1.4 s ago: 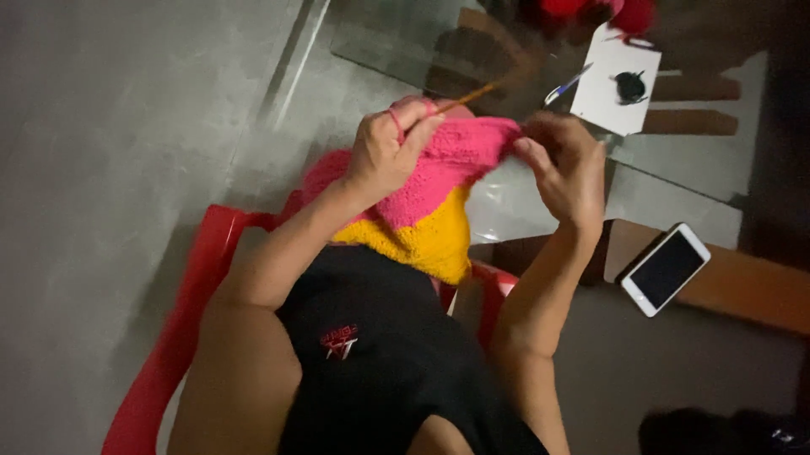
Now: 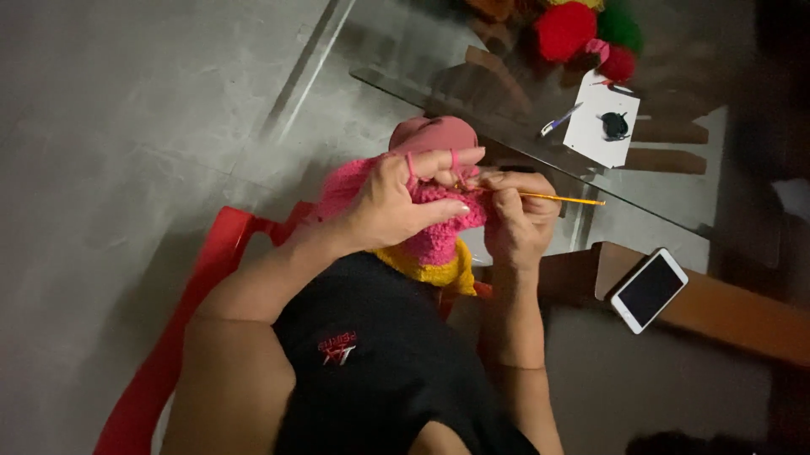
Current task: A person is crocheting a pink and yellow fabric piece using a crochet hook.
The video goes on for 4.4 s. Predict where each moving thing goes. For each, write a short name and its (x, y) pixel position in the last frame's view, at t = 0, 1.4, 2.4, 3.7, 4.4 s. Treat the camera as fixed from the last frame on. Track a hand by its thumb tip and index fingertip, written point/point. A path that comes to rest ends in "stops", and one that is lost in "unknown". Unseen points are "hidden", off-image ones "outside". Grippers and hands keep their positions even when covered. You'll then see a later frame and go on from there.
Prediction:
golden crochet hook: (529, 195) (545, 213) (493, 239) (526, 204) (549, 206)
left hand: (475, 218)/(477, 160) (450, 207)/(474, 172) (462, 197)/(471, 166) (474, 196)/(479, 174) (428, 180)/(422, 202)
right hand: (500, 188)/(493, 183) (483, 204)/(481, 201) (473, 200)/(470, 196) (493, 197)/(492, 185) (522, 206)/(519, 204)

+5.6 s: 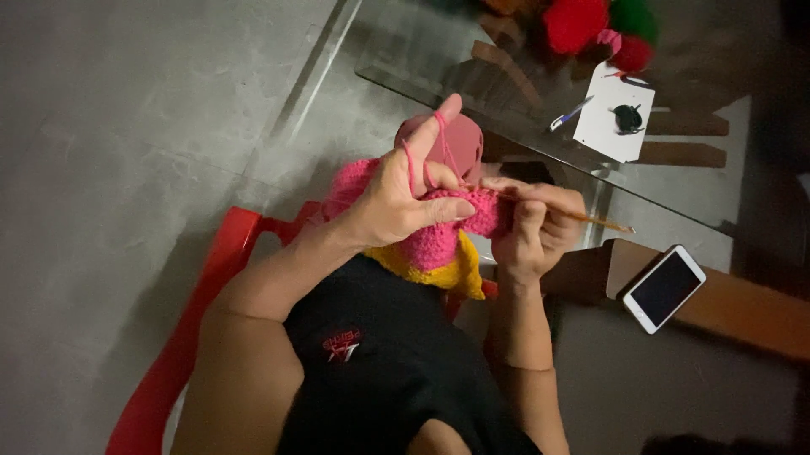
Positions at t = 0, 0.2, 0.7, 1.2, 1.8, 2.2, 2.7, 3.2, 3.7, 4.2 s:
golden crochet hook: (552, 210) (569, 221) (546, 214) (523, 218) (566, 224) (560, 206) (501, 224) (549, 187) (559, 185) (539, 219)
left hand: (471, 210)/(453, 99) (470, 202)/(463, 96) (480, 204)/(461, 110) (480, 203)/(456, 104) (456, 216)/(487, 138) (456, 218)/(482, 155) (473, 206)/(476, 121) (475, 215)/(486, 150) (468, 214)/(487, 155) (455, 201)/(483, 156)
right hand: (531, 202)/(524, 193) (544, 211)/(539, 207) (533, 209)/(513, 199) (498, 208)/(490, 185) (562, 223)/(534, 218) (557, 205)/(534, 201) (481, 207)/(480, 192) (547, 182)/(526, 182) (546, 180)/(525, 183) (510, 198)/(499, 195)

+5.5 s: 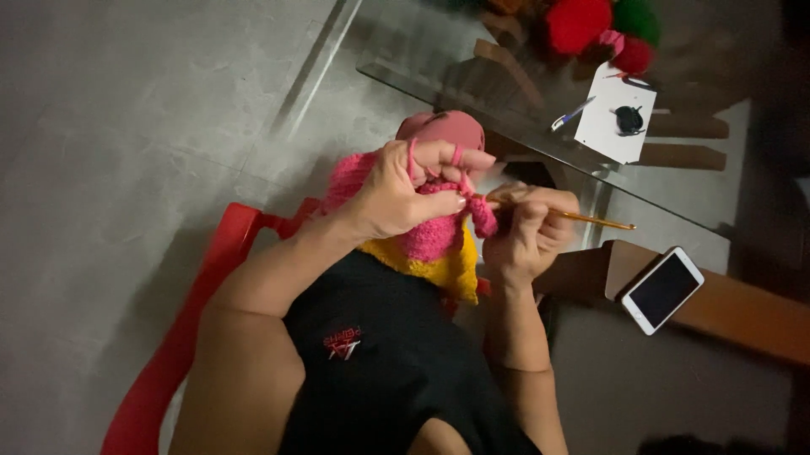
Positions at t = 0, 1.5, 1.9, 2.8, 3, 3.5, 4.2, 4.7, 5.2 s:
pink and yellow crocheted fabric: (428, 234) (444, 242) (443, 237) (438, 233) (434, 231) (431, 240) (441, 239) (440, 242) (429, 241)
golden crochet hook: (549, 212) (573, 203) (530, 203) (530, 197) (567, 213) (565, 209) (519, 195) (513, 212) (547, 226)
left hand: (467, 204)/(490, 162) (501, 218)/(459, 91) (488, 193)/(458, 108) (483, 204)/(454, 90) (476, 206)/(463, 101) (481, 221)/(471, 110) (490, 209)/(447, 77) (489, 215)/(470, 104) (467, 222)/(478, 119)
right hand: (546, 205)/(519, 202) (556, 201)/(542, 194) (507, 191)/(503, 182) (542, 202)/(510, 185) (582, 219)/(545, 201) (592, 214)/(551, 203) (535, 199)/(503, 186) (515, 232)/(500, 201) (569, 240)/(536, 218)

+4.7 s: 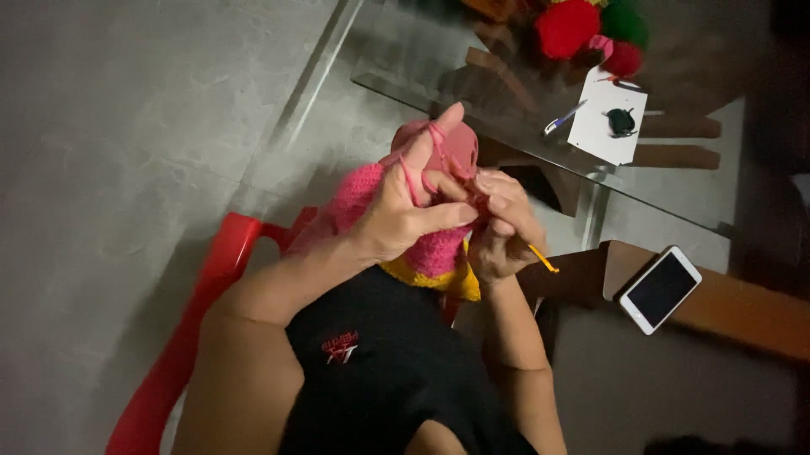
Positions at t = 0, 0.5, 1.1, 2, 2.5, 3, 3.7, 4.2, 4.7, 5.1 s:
pink and yellow crocheted fabric: (433, 246) (422, 246) (412, 248) (408, 225) (412, 197) (413, 205) (394, 183) (409, 193) (400, 195) (412, 208)
golden crochet hook: (504, 215) (538, 228) (556, 219) (440, 152) (433, 100) (450, 114) (341, 86) (377, 96) (387, 100) (404, 118)
left hand: (480, 219)/(458, 111) (459, 227)/(467, 125) (452, 233)/(485, 159) (416, 157)/(408, 174) (411, 125)/(406, 128) (425, 136)/(419, 139) (336, 121)/(336, 136) (372, 126)/(366, 132) (375, 123)/(373, 131) (389, 138)/(387, 146)
right hand: (506, 234)/(490, 205) (558, 241)/(526, 221) (576, 222)/(542, 215) (439, 189)/(449, 187) (490, 133)/(489, 142) (487, 125)/(496, 113) (577, 203)/(575, 208) (655, 228)/(645, 241) (581, 259)/(569, 269) (487, 217)/(483, 213)

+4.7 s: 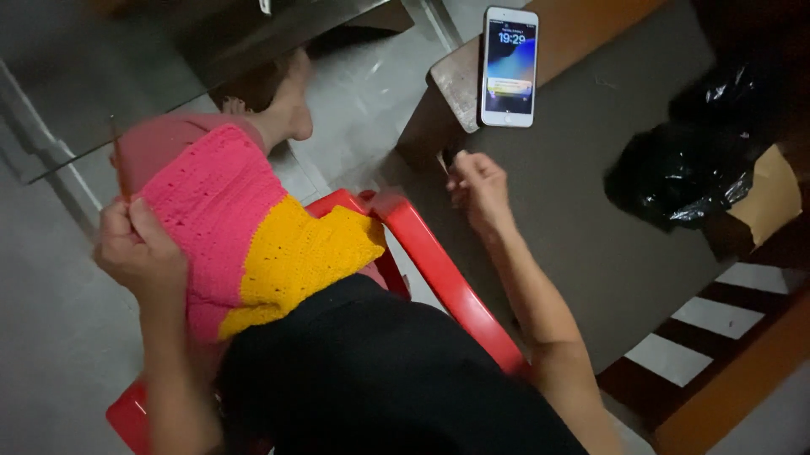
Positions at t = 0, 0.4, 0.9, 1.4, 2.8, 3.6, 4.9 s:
pink and yellow crocheted fabric: (240, 238) (263, 241) (288, 298) (281, 308) (228, 329) (245, 328) (217, 339)
golden crochet hook: (120, 164) (160, 167) (281, 261) hidden (307, 250) (311, 200) (315, 248)
left hand: (133, 201)/(146, 204) (165, 203)/(176, 209) (240, 274)/(225, 297) (224, 265)/(180, 214) (249, 283)/(181, 191) (243, 284)/(210, 228) (221, 274)/(198, 268)
right hand: (460, 155)/(457, 171) (328, 211)/(324, 204) (252, 268)/(222, 258) (226, 292)/(214, 280) (268, 264)/(255, 245) (318, 194)/(304, 179) (318, 257)/(308, 239)

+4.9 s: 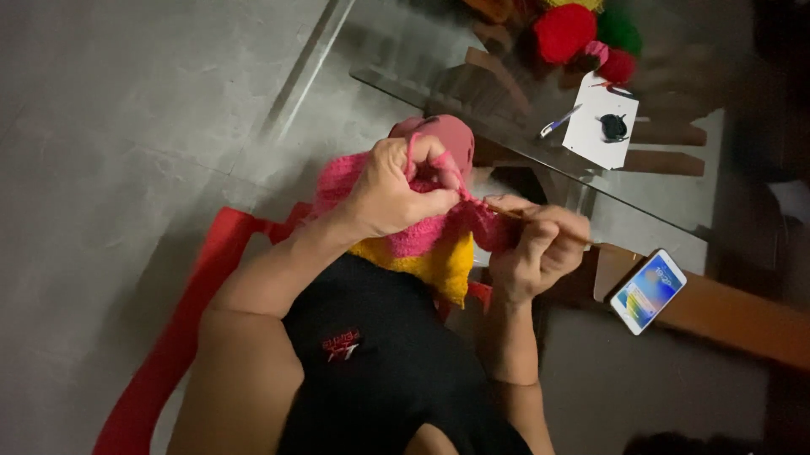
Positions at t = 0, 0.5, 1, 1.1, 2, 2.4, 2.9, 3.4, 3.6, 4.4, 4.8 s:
pink and yellow crocheted fabric: (418, 234) (429, 241) (427, 242) (426, 243) (433, 249) (429, 243) (415, 240) (426, 248) (426, 248) (438, 231) (433, 251)
golden crochet hook: (544, 226) (516, 233) (513, 222) (521, 219) (525, 223) (516, 221) (554, 239) (534, 222) (541, 216) (547, 242) (551, 232)
left hand: (458, 199)/(459, 184) (466, 203)/(463, 120) (481, 213)/(464, 109) (479, 215)/(469, 111) (483, 207)/(472, 118) (482, 211)/(477, 121) (457, 214)/(493, 157) (478, 222)/(492, 151) (482, 231)/(494, 153) (471, 249)/(495, 143) (489, 241)/(493, 134)
right hand: (556, 230)/(532, 220) (496, 219)/(490, 204) (506, 223)/(496, 199) (522, 224)/(504, 204) (518, 218)/(506, 202) (510, 224)/(500, 201) (560, 240)/(535, 230) (531, 221)/(510, 211) (552, 213)/(534, 210) (542, 235)/(522, 229) (563, 240)/(544, 218)

